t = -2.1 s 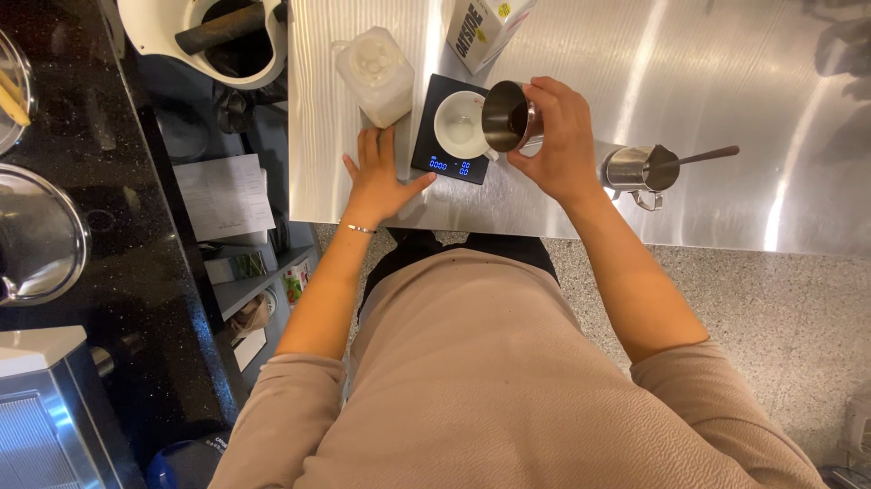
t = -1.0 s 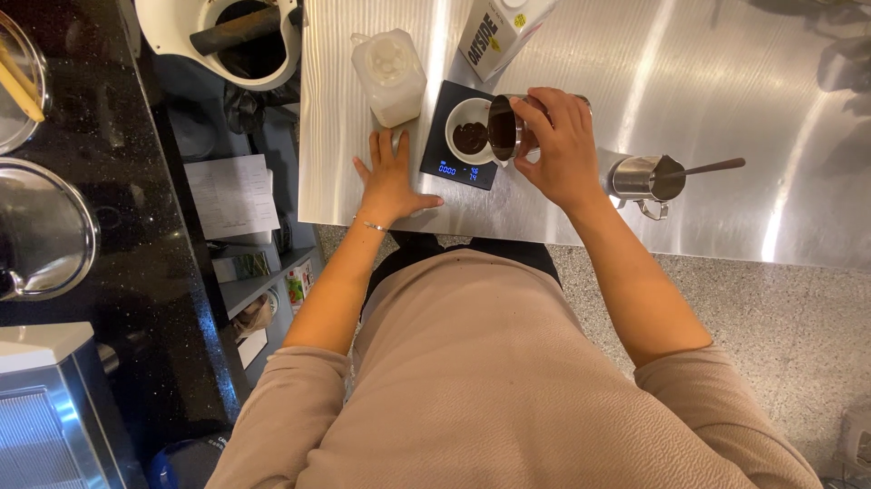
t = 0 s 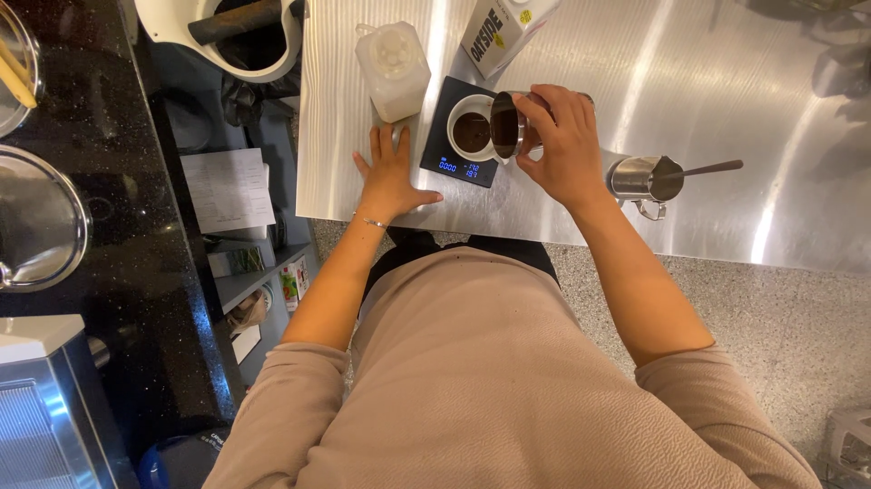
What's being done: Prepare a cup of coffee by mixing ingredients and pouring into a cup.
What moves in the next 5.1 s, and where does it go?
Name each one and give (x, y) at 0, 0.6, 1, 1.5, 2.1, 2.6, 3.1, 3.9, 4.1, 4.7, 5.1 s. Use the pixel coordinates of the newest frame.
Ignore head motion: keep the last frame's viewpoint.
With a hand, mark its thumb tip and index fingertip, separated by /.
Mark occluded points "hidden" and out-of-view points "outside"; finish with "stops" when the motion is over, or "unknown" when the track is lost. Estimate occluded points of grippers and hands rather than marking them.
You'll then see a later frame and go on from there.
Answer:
steel shaker tumbler: (519, 125) (517, 124) (517, 125) (515, 127) (514, 125) (518, 122) (544, 108) (576, 111) (584, 119) stops
white coffee cup: (472, 128) (472, 128) (472, 128) (472, 128) (472, 128) (472, 128) (472, 128) (482, 130) (485, 135) (501, 187) (515, 201)
left hand: (440, 202)/(401, 131) (440, 201)/(401, 130) (437, 200)/(401, 131) (433, 197)/(401, 130) (433, 195)/(401, 130) (431, 191)/(401, 131) (464, 178)/(442, 107) (486, 164)/(480, 91) (492, 168)/(486, 93) (500, 222)/(509, 147) (523, 238)/(525, 166)
right hand: (523, 154)/(518, 99) (523, 154)/(518, 97) (524, 154)/(516, 100) (523, 156)/(515, 100) (525, 153)/(513, 99) (524, 152)/(520, 94) (527, 146)/(569, 75) (544, 136)/(607, 89) (555, 136)/(618, 96) (580, 215)/(586, 200) (537, 249)/(530, 239)

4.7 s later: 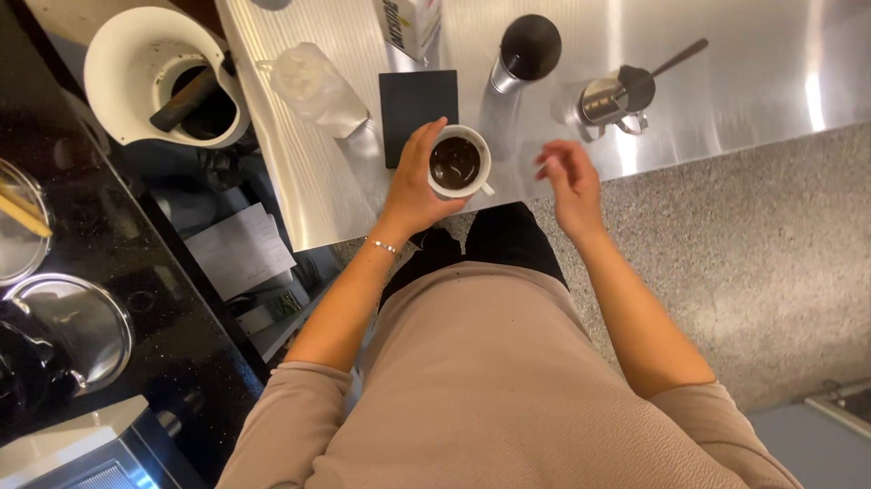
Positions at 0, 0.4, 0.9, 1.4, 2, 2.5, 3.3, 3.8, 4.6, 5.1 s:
white coffee cup: (457, 162) (480, 171) (551, 185) (532, 154) (517, 146) stops
stainless steel fridge door: hidden hidden hidden hidden hidden (379, 281) (380, 301) stops
green and white carton: hidden hidden hidden hidden hidden hidden (401, 178) (387, 154) (442, 161) (447, 165)
left hand: (467, 196)/(443, 121) (496, 203)/(465, 133) (569, 253)/(514, 181) (537, 273)/(505, 246) (512, 282)/(491, 258) (468, 303)/(447, 287) (443, 221)/(424, 213) (404, 146)/(379, 142) (457, 154)/(443, 147) (378, 122)/(360, 117)
right hand: (549, 159)/(551, 142) (514, 209)/(506, 201) (594, 206)/(588, 211) (564, 172)/(559, 185) (506, 206)/(511, 182) (474, 373)/(464, 361) (484, 191)/(490, 176) (474, 208)/(467, 198) (483, 204)/(481, 189) (486, 195)/(485, 180)

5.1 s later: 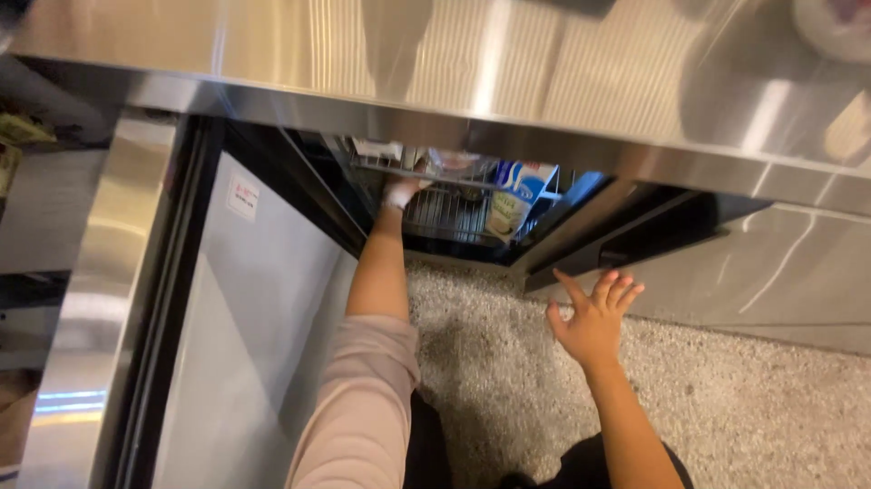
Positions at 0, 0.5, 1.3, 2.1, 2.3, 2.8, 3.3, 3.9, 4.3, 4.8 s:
stainless steel fridge door: (197, 312) (197, 312) (298, 362) (542, 216) (542, 216) hidden hidden hidden hidden hidden
left hand: (422, 153)/(402, 142) (397, 231)/(407, 246) outside unknown
right hand: (551, 300)/(559, 271) (551, 317)/(555, 286) outside/(426, 466) unknown

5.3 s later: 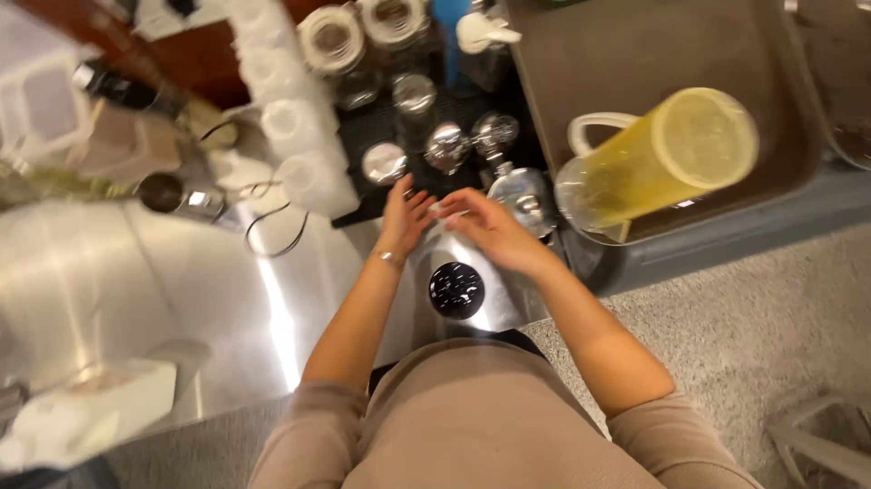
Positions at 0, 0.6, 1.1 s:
small steel milk pitcher: (385, 164) (440, 208) (444, 269)
left hand: (406, 177)/(412, 180) (404, 259)/(432, 222) (460, 320)/(458, 233)
right hand: (451, 222)/(442, 206) (484, 264)/(492, 212) (442, 342)/(486, 259)

